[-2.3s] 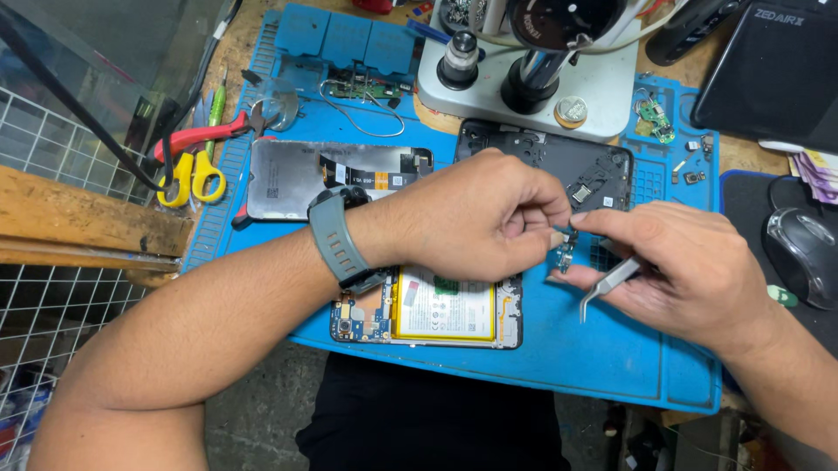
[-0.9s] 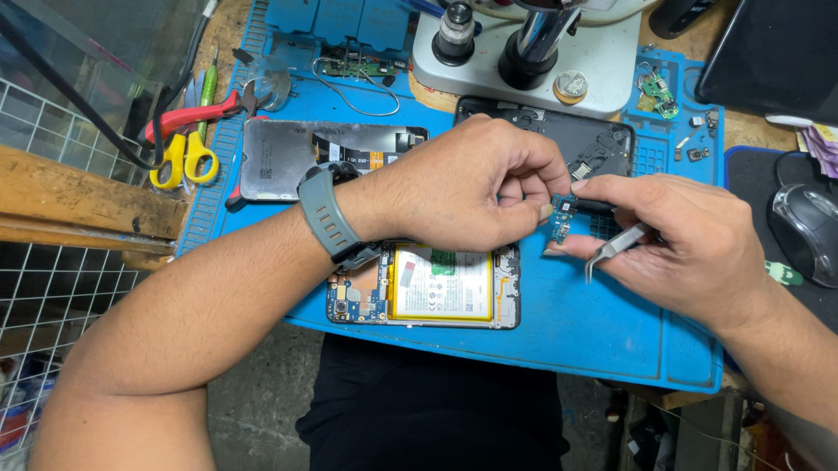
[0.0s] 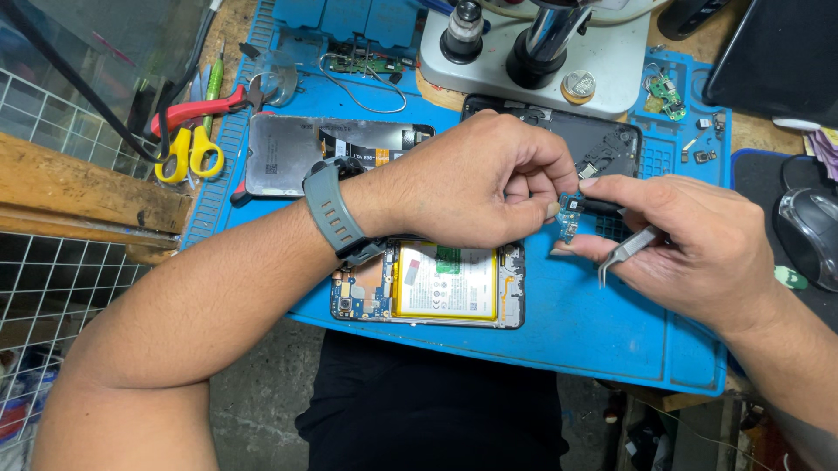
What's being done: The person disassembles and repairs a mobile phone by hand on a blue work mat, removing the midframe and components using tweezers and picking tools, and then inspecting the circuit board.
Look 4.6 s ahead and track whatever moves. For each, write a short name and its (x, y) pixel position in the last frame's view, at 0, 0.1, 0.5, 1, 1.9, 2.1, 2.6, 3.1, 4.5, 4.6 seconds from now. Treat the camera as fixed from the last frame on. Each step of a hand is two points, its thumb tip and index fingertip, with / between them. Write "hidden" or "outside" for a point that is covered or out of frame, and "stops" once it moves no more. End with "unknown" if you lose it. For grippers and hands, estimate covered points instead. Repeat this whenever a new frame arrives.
small blue circuit board: (568, 218) (570, 220) (574, 214) (598, 206) (590, 206) (588, 219) (558, 261) (555, 261) (520, 281) (519, 282)
curved metal tweezers: (631, 247) (632, 247) (635, 245) (658, 241) (674, 239) (673, 289) (610, 295) (589, 300) (554, 317) (561, 318)
phone midframe with yellow-edged battery: (428, 283) (428, 283) (428, 283) (428, 283) (428, 283) (428, 283) (428, 283) (447, 289) (432, 284) (430, 285)
left hand: (542, 209)/(560, 201) (543, 210)/(562, 202) (543, 209)/(565, 185) (566, 217)/(559, 209) (552, 217)/(557, 216) (550, 187)/(569, 172) (478, 346)/(476, 254) (488, 354)/(471, 270) (483, 351)/(471, 272) (483, 351)/(480, 277)
right hand: (566, 257)/(588, 190) (567, 258)/(589, 191) (567, 253)/(589, 184) (603, 208)/(604, 196) (605, 210)/(617, 179) (598, 242)/(609, 218) (585, 301)/(581, 255) (572, 308)/(566, 263) (554, 324)/(545, 291) (552, 322)/(544, 289)

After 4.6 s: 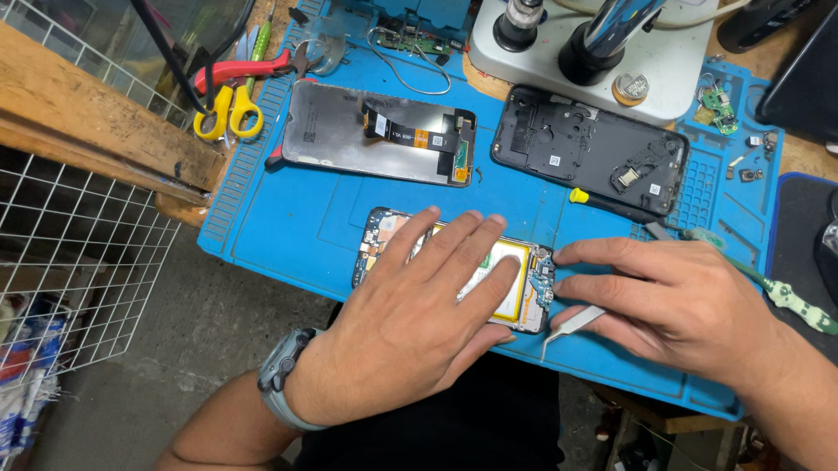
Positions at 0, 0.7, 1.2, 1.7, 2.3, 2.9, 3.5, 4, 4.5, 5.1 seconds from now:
curved metal tweezers: (583, 318) (585, 323) (582, 318) (597, 308) (589, 304) (589, 325) (588, 328) (590, 325) (603, 321) (597, 321)
left hand: (501, 341)/(509, 265) (509, 339)/(545, 266) (504, 335)/(535, 260) (498, 340)/(544, 291) (496, 337)/(535, 291) (496, 335)/(534, 287) (499, 334)/(535, 288) (495, 336)/(541, 286) (496, 339)/(544, 285) (498, 338)/(543, 277)
right hand: (573, 322)/(569, 287) (560, 320)/(569, 282) (561, 308)/(575, 281) (592, 300)/(580, 265) (599, 305)/(571, 264) (595, 321)/(566, 282) (582, 319)/(567, 275) (579, 316)/(563, 268) (573, 309)/(572, 263) (565, 307)/(554, 259)

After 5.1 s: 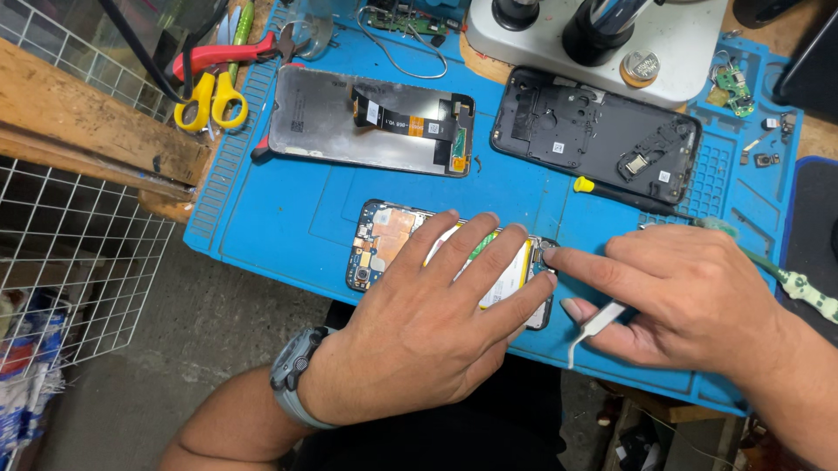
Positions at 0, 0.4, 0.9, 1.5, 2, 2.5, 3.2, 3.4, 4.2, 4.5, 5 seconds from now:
curved metal tweezers: (604, 318) (620, 332) (611, 336) (616, 325) (621, 336) (624, 356) (616, 350) stops
left hand: (500, 337)/(547, 275) (504, 336)/(546, 277) (501, 337)/(523, 273) (499, 335)/(547, 283) (501, 331)/(532, 280) unknown
right hand: (571, 302)/(559, 252) (563, 298)/(575, 255) (562, 294)/(564, 257) (583, 292)/(567, 247) (581, 309)/(567, 263) (585, 320)/(564, 277) (579, 308)/(557, 269) stops

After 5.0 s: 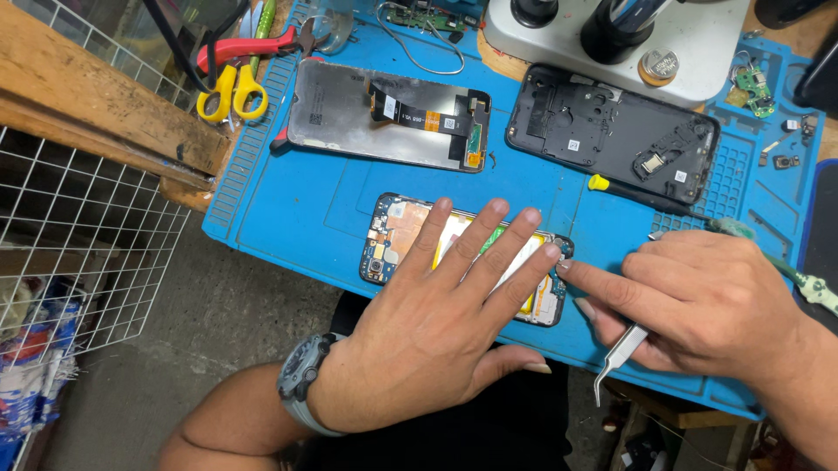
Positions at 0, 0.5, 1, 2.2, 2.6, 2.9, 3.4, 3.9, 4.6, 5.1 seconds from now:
curved metal tweezers: (627, 345) (629, 346) (629, 337) (618, 326) stops
left hand: (537, 368)/(547, 249) (535, 351)/(547, 242) (534, 343)/(543, 239) (518, 351)/(544, 275) (522, 353)/(551, 274) (523, 350)/(549, 274) (522, 338)/(553, 277) (519, 341)/(545, 268) (525, 331)/(552, 266) (520, 336)/(556, 279)
right hand: (591, 310)/(575, 269) (593, 306)/(567, 257) (591, 302)/(571, 256) (580, 300)/(568, 243) (581, 298)/(580, 244) (578, 306)/(579, 255) (575, 310)/(582, 259) (577, 309)/(589, 258) (572, 314)/(578, 257) (574, 320)/(582, 259)

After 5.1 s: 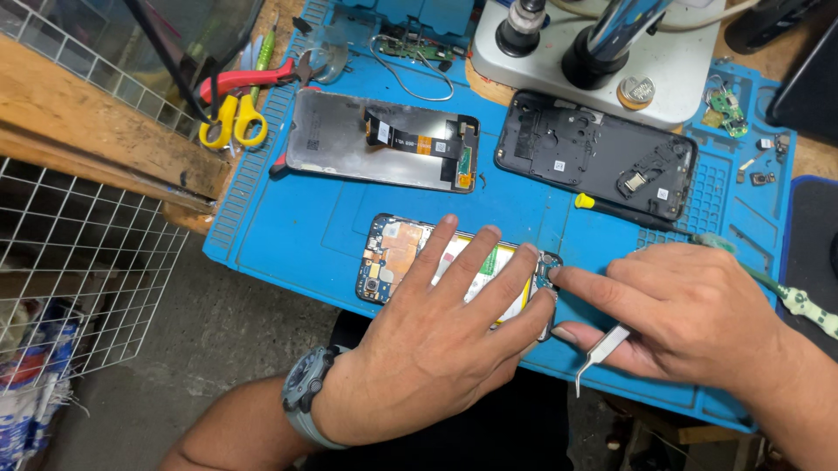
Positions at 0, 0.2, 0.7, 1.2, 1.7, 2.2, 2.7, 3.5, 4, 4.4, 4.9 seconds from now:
curved metal tweezers: (608, 344) (608, 347) (608, 349) (607, 348) (607, 352) (612, 355) (618, 299) stops
phone midframe with yellow-edged battery: (458, 277) (458, 278) (458, 278) (459, 278) (460, 280) (461, 285) (462, 294) (457, 284) (456, 280) stops
left hand: (513, 352)/(545, 296) (514, 349)/(549, 294) (515, 354)/(548, 294) (515, 353)/(545, 290) (514, 354)/(547, 292) (510, 356)/(549, 288) (418, 346)/(404, 211) (533, 413)/(528, 312) (547, 419)/(545, 305) (549, 416)/(541, 296) (545, 412)/(538, 296)
right hand: (566, 335)/(571, 275) (565, 337)/(571, 274) (564, 339)/(573, 278) (565, 343)/(570, 283) (563, 346)/(572, 283) (563, 350)/(572, 286) (602, 348)/(623, 274) (603, 341)/(566, 276) (600, 335)/(562, 261) (592, 331)/(556, 261) (575, 310)/(568, 269)

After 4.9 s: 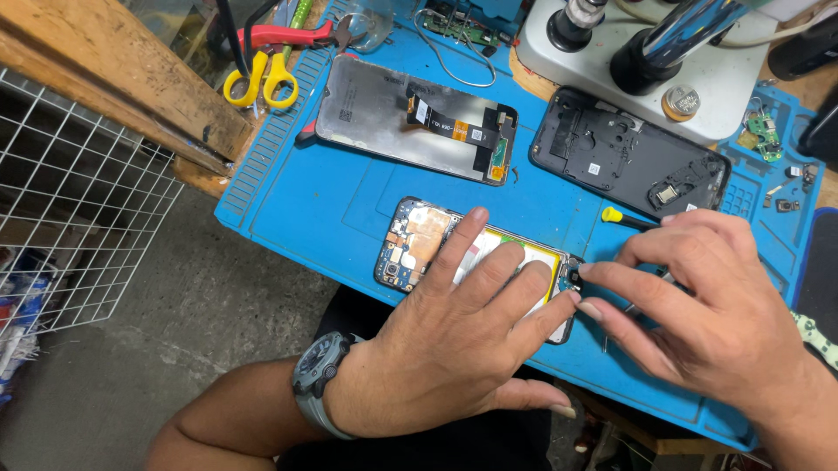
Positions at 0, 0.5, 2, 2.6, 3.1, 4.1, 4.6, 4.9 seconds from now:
phone midframe with yellow-edged battery: (479, 270) (480, 270) (479, 269) (478, 269) (478, 268) (478, 271) (487, 281) (490, 283)
left hand: (558, 414)/(565, 297) (556, 409)/(569, 298) (558, 402)/(567, 295) (556, 401)/(568, 296) (554, 401)/(568, 295) (381, 370)/(340, 303) (339, 410)/(306, 351) (368, 419)/(346, 363)
right hand: (594, 315)/(595, 274) (600, 289)/(606, 262) (591, 302)/(590, 272) (615, 301)/(585, 263) (619, 303)/(583, 260) (550, 346)/(564, 217) (515, 349)/(551, 278) (543, 294)/(539, 275)

